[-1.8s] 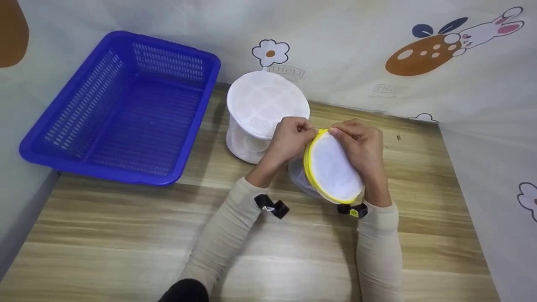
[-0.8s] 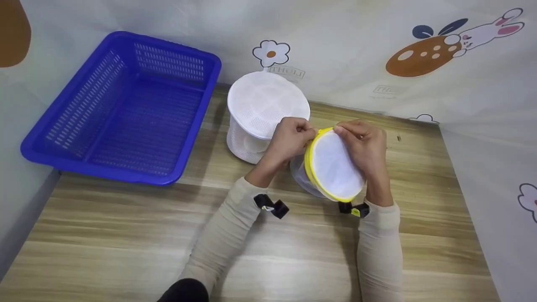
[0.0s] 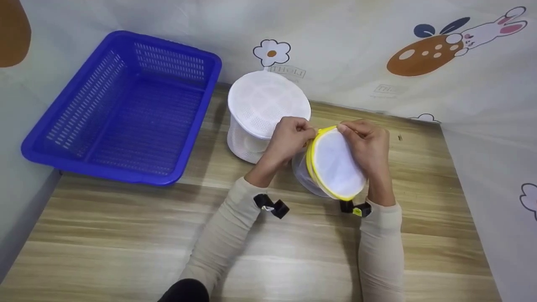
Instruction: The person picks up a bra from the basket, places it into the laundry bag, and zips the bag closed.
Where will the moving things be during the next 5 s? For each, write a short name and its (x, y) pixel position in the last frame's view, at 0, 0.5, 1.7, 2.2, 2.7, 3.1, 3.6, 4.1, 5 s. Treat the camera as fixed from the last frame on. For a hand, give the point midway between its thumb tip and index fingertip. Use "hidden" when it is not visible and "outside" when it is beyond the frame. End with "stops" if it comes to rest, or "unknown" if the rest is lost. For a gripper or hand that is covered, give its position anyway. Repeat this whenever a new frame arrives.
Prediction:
right hand: (337, 128) (337, 127) (341, 125) (343, 124) (340, 126) (325, 130) (328, 130) (329, 128) (333, 126)

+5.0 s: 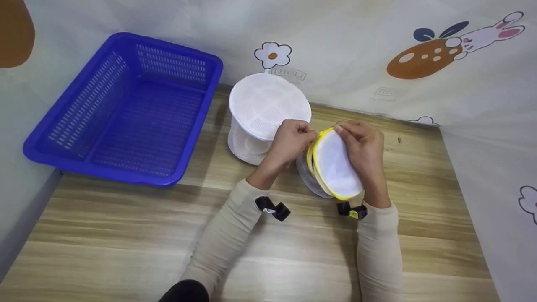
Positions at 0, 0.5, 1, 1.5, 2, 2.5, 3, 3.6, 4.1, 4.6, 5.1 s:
right hand: (334, 128) (336, 127) (342, 125) (344, 123) (349, 122) (352, 123) (354, 122) (349, 123) (330, 128) (325, 134) (327, 132)

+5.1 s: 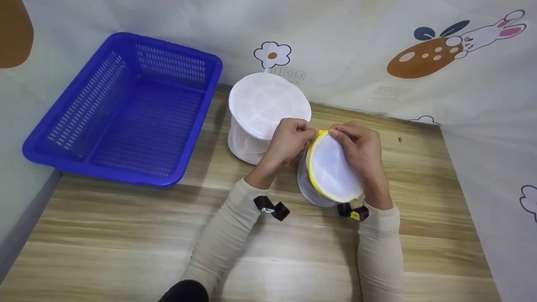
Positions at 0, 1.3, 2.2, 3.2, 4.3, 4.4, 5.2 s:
right hand: (327, 132) (335, 131) (343, 127) (348, 125) (333, 128) (329, 131) (329, 133)

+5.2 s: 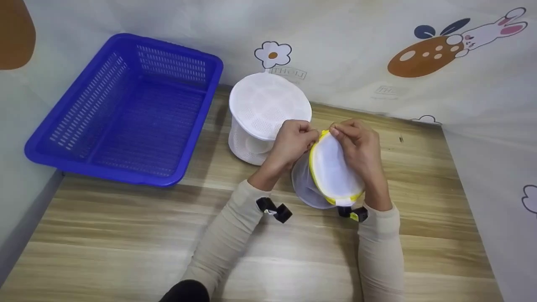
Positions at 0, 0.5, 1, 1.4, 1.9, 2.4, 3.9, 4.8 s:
yellow-trimmed mesh laundry bag: (330, 170) (329, 170) (332, 169) (331, 169) (333, 168) (334, 165) (339, 163) (341, 161)
right hand: (329, 131) (329, 130) (334, 128) (334, 128) (337, 127) (339, 126) (349, 123) (354, 122)

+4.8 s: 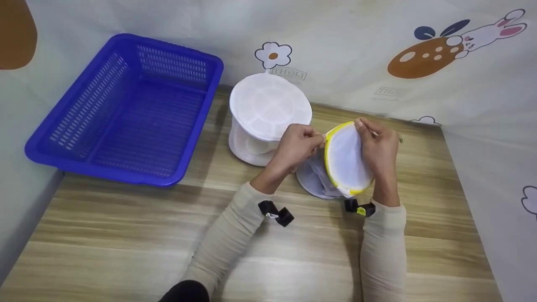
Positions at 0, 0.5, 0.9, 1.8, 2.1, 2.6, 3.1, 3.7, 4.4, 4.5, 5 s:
right hand: (354, 123) (355, 122) (357, 121) (327, 133) (328, 135) (333, 133) (337, 131) (338, 131) (341, 128) stops

